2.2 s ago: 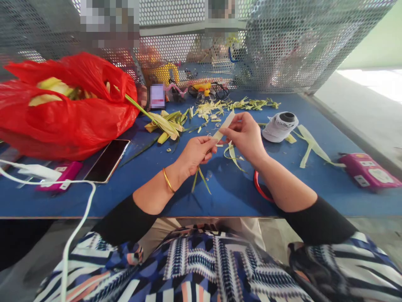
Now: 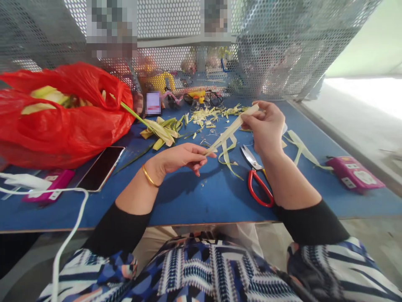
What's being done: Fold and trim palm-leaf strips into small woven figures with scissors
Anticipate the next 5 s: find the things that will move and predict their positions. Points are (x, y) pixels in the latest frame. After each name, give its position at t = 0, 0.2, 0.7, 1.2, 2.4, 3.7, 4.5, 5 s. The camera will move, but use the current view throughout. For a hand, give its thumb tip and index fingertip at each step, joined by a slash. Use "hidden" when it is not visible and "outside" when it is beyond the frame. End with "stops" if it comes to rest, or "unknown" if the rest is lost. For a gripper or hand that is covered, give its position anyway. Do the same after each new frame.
bunch of palm-leaf strips: (227, 133) (221, 136) (209, 147) (195, 148) (197, 156) (202, 160) stops
red and yellow scissors: (257, 176) (257, 176) (257, 176) (257, 176) (257, 174) (249, 171) (263, 173) (261, 179)
left hand: (210, 163)/(216, 159) (198, 153)/(200, 144) (225, 139)/(223, 142) (208, 140)/(211, 143) (208, 144)/(213, 147) (219, 150)/(222, 154) (213, 144)/(216, 147) (211, 144)/(215, 146)
right hand: (241, 116)/(250, 105) (232, 120)/(240, 113) (218, 133)/(221, 130) (231, 131)/(234, 128) (263, 183)/(264, 174) (237, 174)/(234, 164) (263, 175)/(270, 177) unknown

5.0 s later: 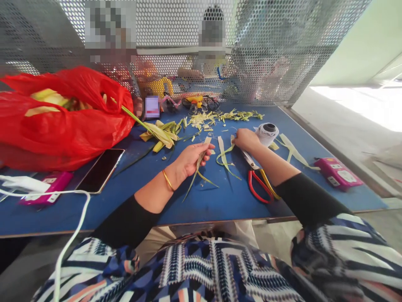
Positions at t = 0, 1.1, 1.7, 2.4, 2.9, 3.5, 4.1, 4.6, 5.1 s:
bunch of palm-leaf strips: (200, 159) (203, 158) (204, 160) (190, 141) (188, 149) (184, 152) (193, 149) (194, 161) (197, 163)
left hand: (210, 146)/(213, 148) (209, 142)/(216, 144) (211, 139)/(218, 146) (184, 122)/(191, 124) (179, 124)/(183, 125) (178, 124)/(180, 125) (190, 127)/(193, 130) (198, 136)/(202, 137) (204, 144)/(208, 147)

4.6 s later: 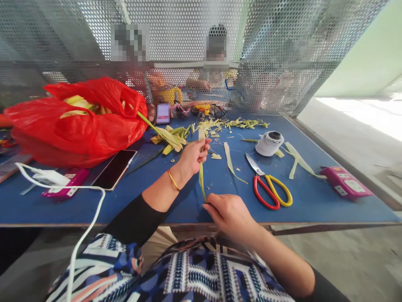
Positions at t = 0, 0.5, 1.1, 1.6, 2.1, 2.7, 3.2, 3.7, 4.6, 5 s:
bunch of palm-leaf strips: (202, 164) (204, 167) (205, 163) (209, 167) (212, 163) (213, 168) (212, 167) (210, 164) (203, 163) (202, 161)
long palm-leaf strip: (229, 164) (229, 162) (238, 178) (216, 173) (219, 168) hidden hidden hidden hidden hidden
red and yellow scissors: (265, 181) (265, 181) (265, 181) (265, 181) (265, 181) (265, 181) (265, 181) (265, 181) (261, 178) (258, 170)
left hand: (206, 141)/(210, 142) (211, 149)/(216, 151) (213, 148)/(217, 152) (221, 148)/(225, 150) (217, 152)/(227, 150) (216, 151)/(222, 151) (216, 149)/(221, 153) (221, 149)/(227, 157) (216, 147)/(221, 154) (216, 145)/(221, 152)
right hand: (207, 199)/(209, 208) (226, 149)/(229, 149) (229, 147)/(236, 149) (215, 147)/(221, 149) (217, 149)/(222, 151) (216, 150)/(221, 152) (217, 152)/(220, 154) (222, 146)/(225, 145) (269, 189)/(266, 177) (249, 177)/(248, 164)

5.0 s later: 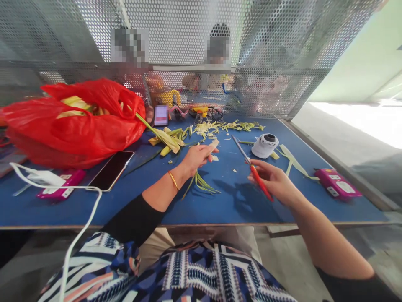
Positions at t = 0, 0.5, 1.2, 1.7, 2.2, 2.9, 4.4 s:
bunch of palm-leaf strips: (200, 163) (199, 165) (199, 166) (202, 164) (215, 154) (224, 142) (193, 161)
red and yellow scissors: (254, 171) (236, 170) stops
left hand: (214, 147)/(219, 154) (214, 148)/(215, 157) (212, 144)/(219, 153) (211, 145)/(218, 149) (220, 154)/(222, 162) (212, 149)/(211, 155) (199, 137)/(201, 140)
right hand: (246, 179)/(244, 166) (225, 171)/(227, 162) (228, 165)/(231, 163) (223, 154)/(224, 154) (226, 134)/(228, 141) (248, 124)/(249, 132) (194, 190)/(197, 188)

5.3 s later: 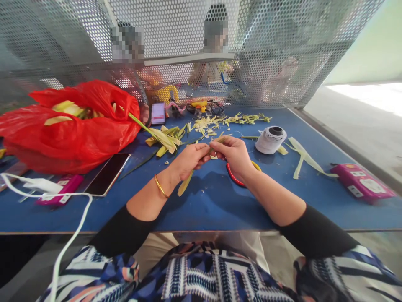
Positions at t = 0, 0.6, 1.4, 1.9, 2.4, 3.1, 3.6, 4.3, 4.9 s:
bunch of palm-leaf strips: (192, 169) (194, 168) (193, 170) (193, 172) (194, 173) (195, 173) (196, 179) (187, 165) (186, 165)
red and yellow scissors: (239, 172) (239, 172) (239, 172) (239, 172) (239, 172) (239, 172) (239, 172) (239, 172) (243, 181)
white thread spool: (271, 140) (271, 140) (271, 140) (271, 140) (271, 140) (271, 140) (271, 140) (258, 137) (262, 136)
left hand: (213, 148)/(214, 156) (203, 147)/(206, 149) (205, 147)/(206, 149) (207, 148)/(208, 152) (207, 150)/(208, 154) (208, 154)/(210, 156) (212, 157)/(211, 160) (197, 147)/(196, 146) (195, 143)/(194, 143)
right hand: (207, 142)/(214, 148) (228, 156)/(233, 157) (253, 151)/(250, 157) (244, 156)/(239, 155) (254, 148)/(256, 157) (230, 152)/(227, 156) (207, 180)/(206, 179) (243, 150)/(252, 142) (245, 188)/(240, 173)

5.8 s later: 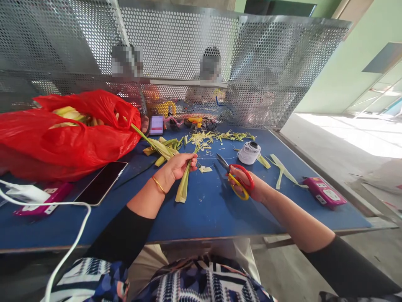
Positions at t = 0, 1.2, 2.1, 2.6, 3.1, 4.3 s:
bunch of palm-leaf strips: (187, 174) (168, 163) (173, 168) (175, 170) (177, 171) (188, 175)
red and yellow scissors: (235, 176) (238, 190) (238, 190) (239, 190) (222, 174) (217, 165)
left hand: (194, 157)/(196, 156) (171, 143)/(172, 142) (178, 146)/(179, 145) (181, 148)/(183, 148) (184, 147)/(186, 148) (200, 157)/(204, 157)
right hand: (227, 165)/(229, 178) (201, 154)/(199, 151) (203, 143)/(203, 142) (234, 184)/(233, 183) (230, 180)/(231, 184) (208, 153)/(209, 158)

